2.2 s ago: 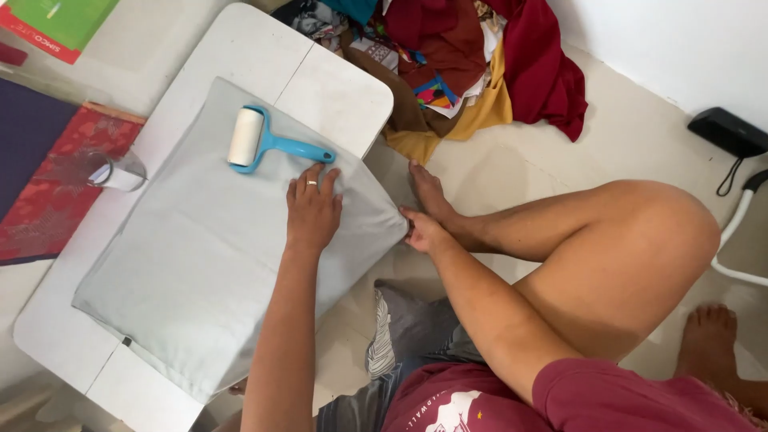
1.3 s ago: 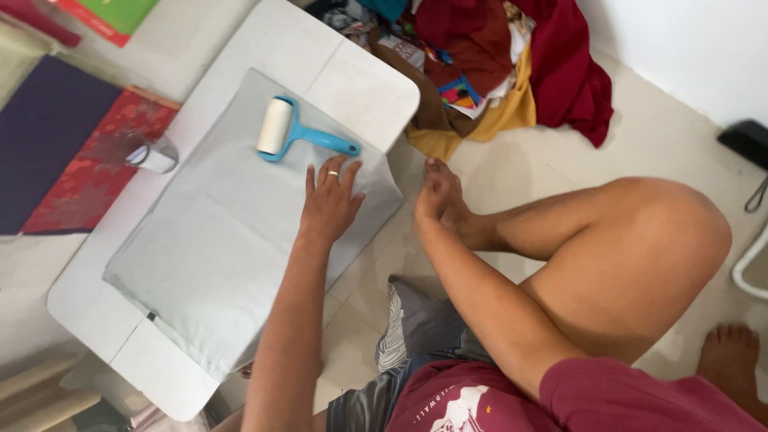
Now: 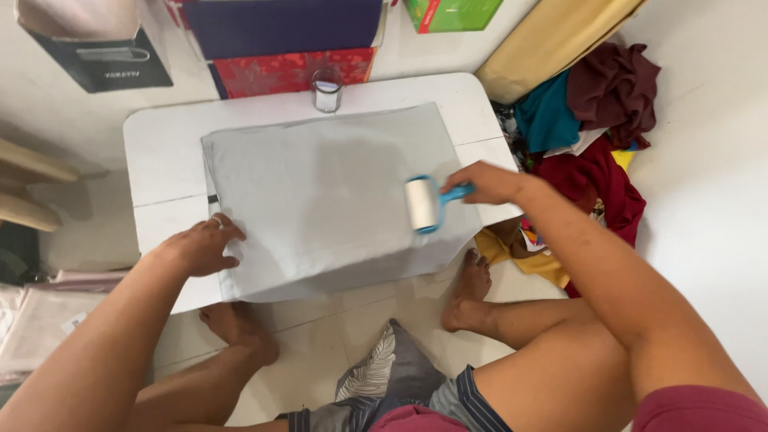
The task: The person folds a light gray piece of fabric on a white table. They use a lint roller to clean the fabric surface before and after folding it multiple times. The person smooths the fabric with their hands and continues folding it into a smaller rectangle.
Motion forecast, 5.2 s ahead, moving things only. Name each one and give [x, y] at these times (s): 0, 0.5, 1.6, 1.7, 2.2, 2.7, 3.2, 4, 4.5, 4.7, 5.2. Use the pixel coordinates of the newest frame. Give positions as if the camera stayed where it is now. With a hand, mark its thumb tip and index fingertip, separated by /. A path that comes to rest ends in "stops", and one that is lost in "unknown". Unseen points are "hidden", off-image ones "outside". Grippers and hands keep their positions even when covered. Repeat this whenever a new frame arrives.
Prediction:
light gray fabric: [336, 202] [331, 194] [344, 199] [344, 199] [344, 199] [354, 192] [351, 218] [347, 208] [353, 196] [343, 216] [343, 211]
blue lint roller: [433, 200] [389, 210] [369, 224] [423, 210] [453, 206] [257, 224] [320, 201] [329, 190] [243, 210] [330, 175] [427, 138]
left hand: [231, 262]/[239, 241] [212, 246]/[217, 235] [233, 270]/[238, 239] [225, 290]/[232, 254] [234, 218]/[231, 183] [207, 228]/[192, 199] [225, 229]/[226, 202] [212, 210]/[215, 182] [205, 217]/[219, 185] [210, 225]/[228, 193] [206, 228]/[216, 189]
right hand: [467, 201]/[446, 193] [420, 206]/[402, 204] [406, 220]/[386, 216] [456, 204]/[435, 201] [478, 196]/[458, 195] [279, 216]/[260, 218] [357, 200]/[333, 197] [362, 189]/[341, 189] [280, 212]/[256, 211] [367, 175]/[343, 172] [457, 142]/[440, 134]

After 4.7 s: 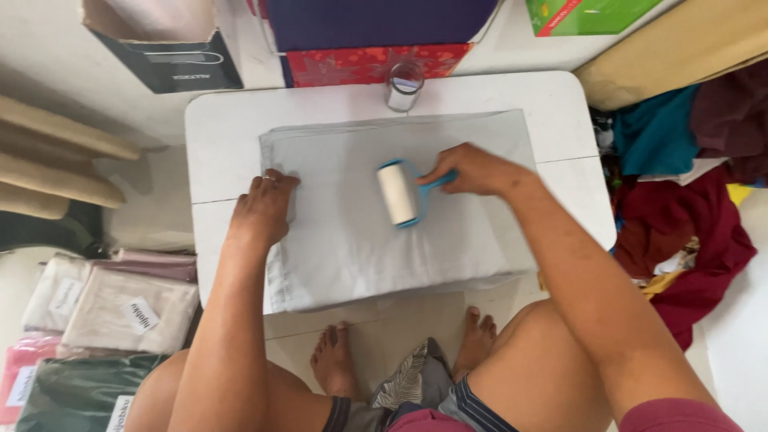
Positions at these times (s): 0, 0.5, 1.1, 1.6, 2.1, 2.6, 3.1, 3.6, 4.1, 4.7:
light gray fabric: [398, 210] [399, 205] [412, 196] [398, 215] [395, 216] [398, 215] [421, 205] [398, 213] [392, 204] [391, 201]
blue lint roller: [409, 190] [521, 158] [295, 169] [412, 147] [520, 140] [392, 142] [289, 153] [493, 141] [517, 213] [501, 163]
left hand: [274, 216]/[294, 183] [270, 219]/[284, 178] [265, 191]/[266, 144] [293, 204]/[292, 167] [293, 202]/[286, 164] [267, 188]/[262, 154] [267, 183]/[267, 155] [291, 203]/[288, 171] [302, 215]/[299, 177] [323, 239]/[321, 195]
right hand: [447, 193]/[422, 185] [554, 167]/[535, 153] [328, 171]/[300, 175] [447, 150]/[421, 143] [550, 147]/[533, 133] [422, 146]/[399, 139] [322, 157]/[291, 154] [524, 152]/[503, 138] [543, 216]/[534, 198] [511, 187]/[509, 166]

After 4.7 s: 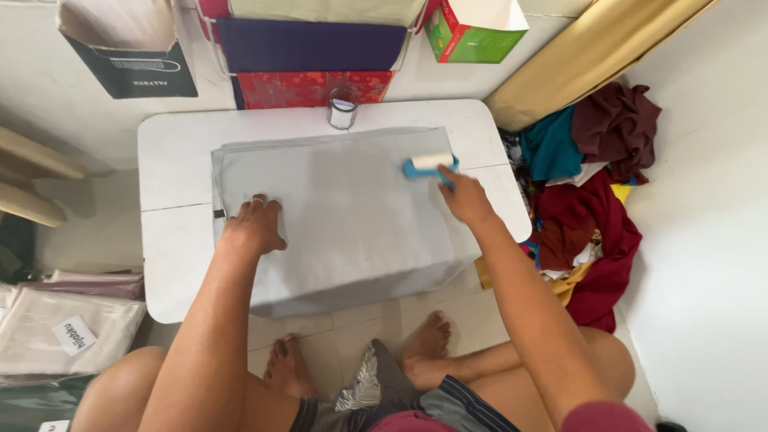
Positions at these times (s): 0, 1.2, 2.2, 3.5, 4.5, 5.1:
light gray fabric: [346, 220] [339, 221] [354, 219] [358, 212] stops
blue lint roller: [433, 169] [441, 270] [417, 268] [387, 271] [329, 193] [294, 227]
left hand: [279, 248]/[276, 209] [237, 306]/[235, 250] [241, 296]/[240, 245] [242, 296]/[243, 243] [238, 293]/[243, 241] [236, 290]/[234, 234]
right hand: [444, 188]/[441, 171] [452, 294]/[445, 272] [426, 292]/[424, 268] [398, 299]/[394, 272] [337, 219]/[338, 198] [305, 249]/[304, 229]

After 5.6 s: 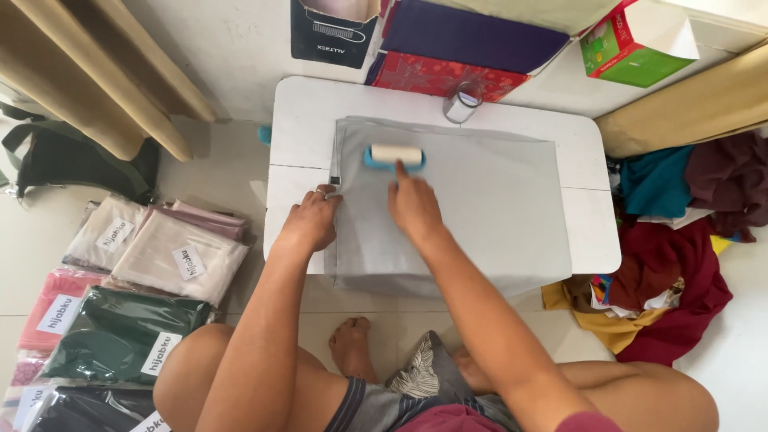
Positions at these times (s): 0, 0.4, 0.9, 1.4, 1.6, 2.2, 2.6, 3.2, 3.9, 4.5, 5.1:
light gray fabric: [450, 204] [449, 200] [448, 204] [445, 206] [438, 219] [438, 219] [438, 219] [436, 230] stops
blue lint roller: [395, 161] [387, 266] [360, 122] [453, 152] [724, 71] [666, 60] [707, 44] stops
left hand: [319, 225]/[338, 200] [320, 219]/[336, 195] [310, 202]/[324, 174] [348, 206]/[345, 188] [353, 213]/[344, 193] [412, 176]/[404, 145] [376, 150]/[382, 128] [368, 151]/[376, 131] [357, 140]/[361, 137] [348, 137]/[345, 127] [349, 136]/[345, 131]
right hand: [395, 186]/[400, 167] [396, 294]/[394, 266] [362, 142]/[364, 125] [481, 176]/[472, 164] [688, 123]/[704, 101] [683, 57]/[700, 53] [545, 163]/[540, 144] [539, 164]/[532, 143] [560, 157]/[553, 151] [543, 160]/[549, 153] [551, 161]/[548, 156]

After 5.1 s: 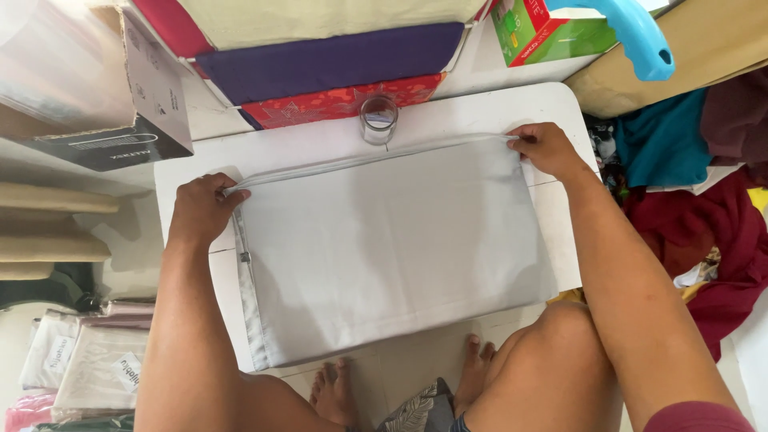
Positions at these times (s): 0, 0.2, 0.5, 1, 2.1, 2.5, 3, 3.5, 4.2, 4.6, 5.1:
light gray fabric: [390, 250] [391, 249] [386, 250] [392, 246] [399, 275] [405, 279] [400, 282] [395, 259] [387, 237] [377, 235] [375, 216]
left hand: [237, 197]/[233, 189] [236, 194]/[234, 187] [238, 194]/[234, 181] [243, 201]/[238, 188] [265, 385]/[278, 363] [273, 324]/[277, 296] [281, 305]/[280, 288] [264, 226]/[261, 215] [314, 230]/[295, 186] [327, 255]/[316, 209] [374, 325]/[382, 276]
right hand: [512, 146]/[509, 137] [514, 142]/[511, 137] [514, 136]/[510, 129] [511, 161]/[515, 148] [563, 298]/[542, 281] [545, 269]/[540, 247] [531, 248]/[530, 234] [524, 186]/[522, 175] [458, 187]/[464, 141] [461, 249]/[454, 196] [513, 303]/[513, 253]

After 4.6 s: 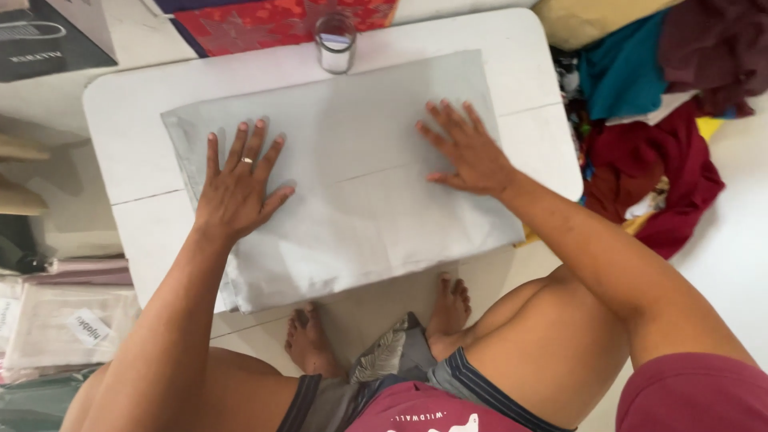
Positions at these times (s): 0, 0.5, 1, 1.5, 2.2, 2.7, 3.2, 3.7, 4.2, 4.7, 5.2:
light gray fabric: [348, 180] [349, 174] [362, 172] [363, 167] [372, 167] [360, 173] [355, 170] [349, 172] stops
left hand: [292, 189]/[279, 143] [344, 259]/[350, 209] [313, 280]/[311, 220] [306, 265]/[322, 257] [248, 277]/[245, 284] [237, 282]/[236, 293] [236, 283]/[235, 293] [238, 279]/[235, 289] [239, 279]/[236, 290] [237, 281]/[234, 292] [231, 283]/[231, 292]
right hand: [428, 180]/[420, 126] [480, 231]/[479, 181] [512, 194]/[547, 189] [491, 198]/[520, 200] [512, 201]/[516, 206] [517, 205]/[520, 206] [509, 232]/[513, 208] [496, 234]/[515, 213] [506, 218]/[514, 204] [503, 219]/[507, 209] [521, 223]/[523, 204]

